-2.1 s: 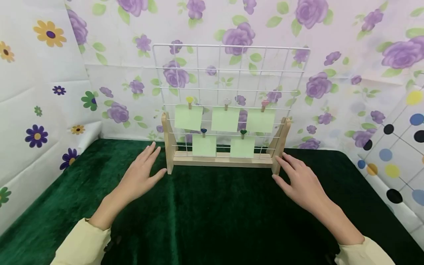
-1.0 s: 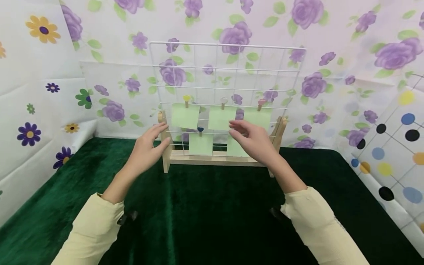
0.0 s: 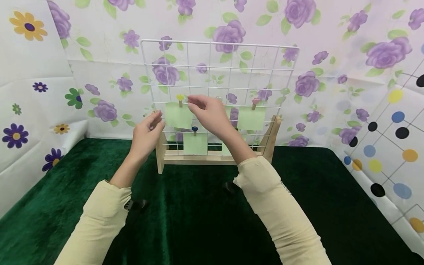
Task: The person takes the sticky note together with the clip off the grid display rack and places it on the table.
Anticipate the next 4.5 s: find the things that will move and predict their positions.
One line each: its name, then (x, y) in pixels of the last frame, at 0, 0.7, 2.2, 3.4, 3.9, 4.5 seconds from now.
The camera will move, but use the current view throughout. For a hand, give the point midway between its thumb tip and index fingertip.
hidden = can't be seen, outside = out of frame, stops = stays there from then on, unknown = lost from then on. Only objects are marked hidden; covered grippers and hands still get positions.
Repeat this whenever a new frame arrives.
light green sticky note: (179, 116) (179, 116) (180, 117) (180, 117) (181, 118) (183, 126)
left hand: (162, 116) (165, 111) (166, 109) (168, 110) (167, 112) (171, 118)
right hand: (186, 102) (180, 96) (175, 95) (177, 95) (177, 92) (181, 103)

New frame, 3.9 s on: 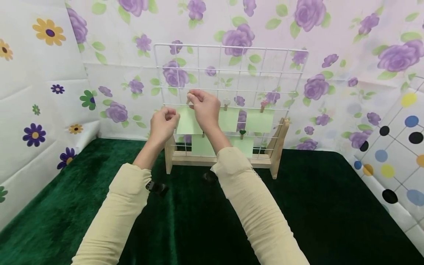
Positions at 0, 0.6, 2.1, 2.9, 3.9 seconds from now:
light green sticky note: (189, 120) (192, 128) (177, 163) (160, 175) (140, 177)
wooden clip with yellow heart: (189, 102) (195, 107) (232, 149) (259, 170) (297, 180)
left hand: (177, 114) (180, 119) (167, 149) (152, 161) (132, 166)
right hand: (186, 94) (190, 105) (227, 147) (254, 166) (290, 174)

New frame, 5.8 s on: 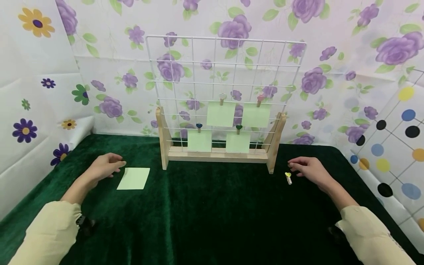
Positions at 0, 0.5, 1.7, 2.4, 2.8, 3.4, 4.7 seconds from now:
left hand: (124, 159) (137, 143) (190, 124) (200, 111) (204, 110) (206, 111) (209, 108)
right hand: (285, 161) (274, 156) (242, 117) (229, 98) (222, 95) (217, 95) (216, 96)

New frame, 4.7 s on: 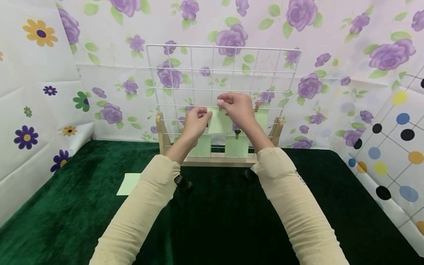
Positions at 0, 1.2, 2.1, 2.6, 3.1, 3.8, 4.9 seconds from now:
light green sticky note: (221, 121) (221, 125) (207, 141) (197, 154) (184, 169) (169, 180) (159, 182)
wooden clip with white heart: (221, 104) (220, 101) (226, 115) (231, 136) (243, 156) (271, 169) (296, 179)
left hand: (208, 113) (209, 118) (196, 131) (187, 143) (175, 156) (161, 166) (151, 171)
right hand: (215, 101) (216, 97) (222, 113) (227, 134) (238, 153) (265, 164) (289, 173)

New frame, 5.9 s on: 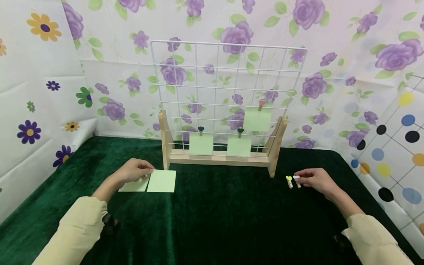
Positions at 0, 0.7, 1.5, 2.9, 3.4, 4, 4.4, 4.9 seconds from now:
left hand: (153, 169) (152, 164) (161, 160) (230, 122) (237, 114) (242, 114) stops
right hand: (289, 176) (289, 175) (294, 161) (267, 107) (263, 99) (257, 100) (255, 100) (254, 101)

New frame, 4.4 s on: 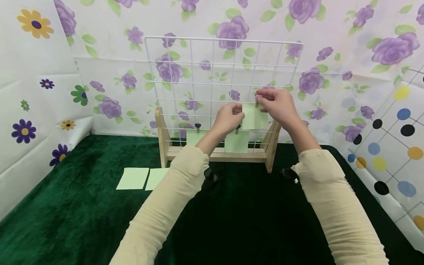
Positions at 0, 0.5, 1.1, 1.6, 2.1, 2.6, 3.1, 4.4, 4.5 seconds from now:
light green sticky note: (255, 116) (255, 116) (255, 116) (255, 117) (255, 117) (254, 124) (242, 127) (203, 161) (200, 162)
wooden clip with pink heart: (257, 100) (256, 100) (255, 100) (255, 100) (256, 100) (254, 98) (256, 101) (273, 140) (275, 145)
left hand: (240, 111) (241, 112) (243, 110) (242, 110) (241, 110) (239, 115) (229, 117) (191, 149) (188, 151)
right hand: (252, 97) (250, 97) (250, 99) (251, 98) (251, 97) (249, 95) (249, 97) (265, 138) (267, 141)

